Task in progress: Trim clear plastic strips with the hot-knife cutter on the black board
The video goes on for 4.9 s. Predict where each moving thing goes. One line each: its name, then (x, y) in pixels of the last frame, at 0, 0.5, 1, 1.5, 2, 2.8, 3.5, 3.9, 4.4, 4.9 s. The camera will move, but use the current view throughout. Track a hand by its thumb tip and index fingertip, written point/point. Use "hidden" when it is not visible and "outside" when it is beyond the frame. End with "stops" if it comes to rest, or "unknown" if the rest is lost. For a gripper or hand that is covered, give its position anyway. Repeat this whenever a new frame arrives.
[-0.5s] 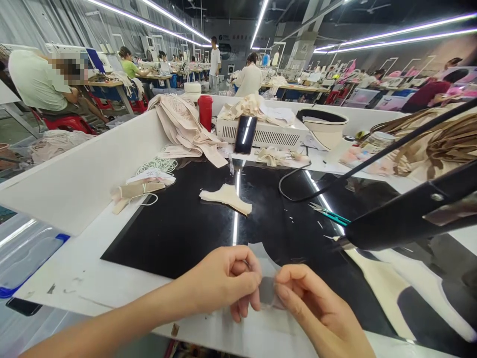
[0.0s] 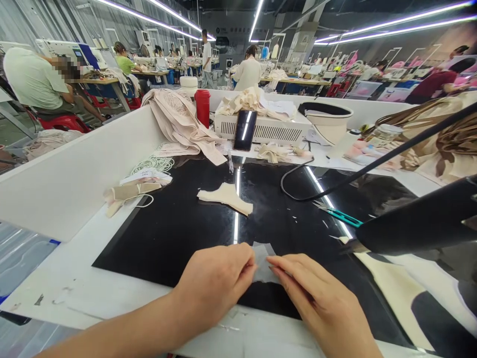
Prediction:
black hot-knife cutter: (425, 219) (425, 219) (425, 219) (425, 219) (425, 219) (425, 219) (430, 208) (434, 201) (413, 200) (411, 198)
translucent T-shaped plastic piece: (262, 263) (258, 264) (257, 264) (256, 263) (256, 263) (262, 262) (276, 280) stops
left hand: (246, 264)/(244, 274) (244, 264)/(242, 280) (242, 265)/(241, 280) (242, 266)/(241, 278) (243, 265)/(243, 273) (272, 287)/(265, 266) (281, 311)/(268, 281) (281, 310)/(268, 281) (281, 315)/(268, 281) (282, 315)/(267, 280)
right hand: (279, 271)/(266, 262) (276, 267)/(263, 262) (272, 267)/(260, 263) stops

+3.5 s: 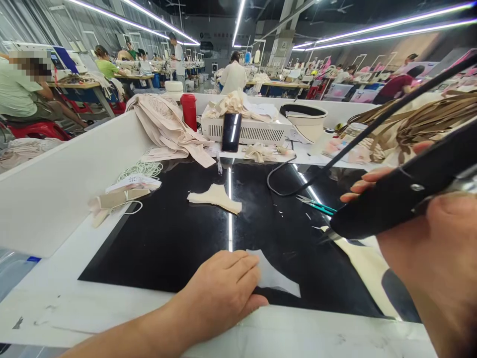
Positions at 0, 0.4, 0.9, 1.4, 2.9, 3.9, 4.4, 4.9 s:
black hot-knife cutter: (380, 195) (380, 189) (367, 190) (366, 188) (449, 232) (468, 227) outside outside
left hand: (272, 301)/(260, 275) (273, 301)/(260, 275) (273, 306)/(260, 276) (274, 306)/(259, 275) (269, 306)/(264, 273) (269, 305)/(264, 274) (302, 333)/(288, 282) (304, 331)/(291, 282)

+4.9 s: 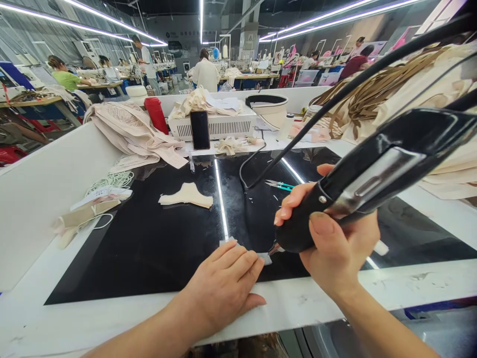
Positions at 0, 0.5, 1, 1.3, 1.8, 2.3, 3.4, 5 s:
black hot-knife cutter: (367, 179) (367, 181) (368, 188) (356, 176) (252, 198) (258, 191) (249, 187) (245, 195)
translucent T-shaped plastic piece: (247, 255) (248, 254) (249, 254) (236, 254) (217, 259) (222, 260) (225, 263) (221, 269)
left hand: (275, 303)/(264, 262) (272, 305)/(264, 263) (271, 300)/(263, 263) (232, 285)/(233, 255) (199, 273)/(202, 266) (210, 283)/(208, 270) (203, 267)/(204, 268) (201, 287)/(208, 274)
right hand: (305, 211)/(318, 196) (303, 208)/(315, 193) (309, 214)/(323, 181) (294, 221)/(312, 186) (204, 229)/(238, 212) (211, 222)/(244, 193) (199, 220)/(236, 199) (198, 223)/(227, 190)

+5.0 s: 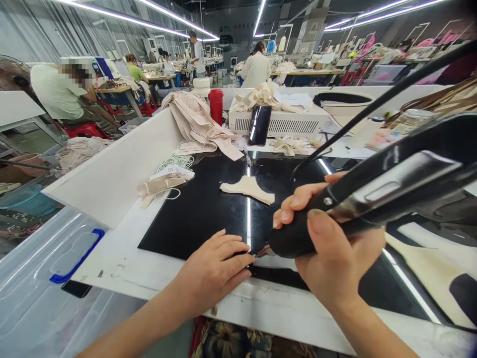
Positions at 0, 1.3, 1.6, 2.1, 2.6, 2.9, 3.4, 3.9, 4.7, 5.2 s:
black hot-knife cutter: (373, 189) (366, 205) (388, 198) (384, 179) (381, 179) (381, 186) (370, 210) (403, 193) (421, 172) (423, 174)
translucent T-shaped plastic piece: (271, 261) (275, 255) (279, 255) (283, 254) (283, 253) (281, 256) (271, 256) (278, 245) (270, 236) (264, 244)
left hand: (250, 270)/(255, 261) (255, 259)/(252, 254) (262, 266)/(270, 248) (265, 274)/(277, 242) (264, 279)/(277, 243) (267, 283)/(279, 243) (265, 283)/(283, 240) (262, 270)/(262, 257) (255, 230)/(259, 232) (270, 274)/(277, 242)
right hand: (301, 207)/(328, 183) (336, 194)/(377, 168) (332, 192)/(373, 166) (319, 187)/(353, 164) (316, 188)/(349, 168) (317, 196)/(348, 171) (315, 217)/(341, 184) (342, 192)/(376, 167) (336, 182)/(371, 169) (336, 189)/(366, 172)

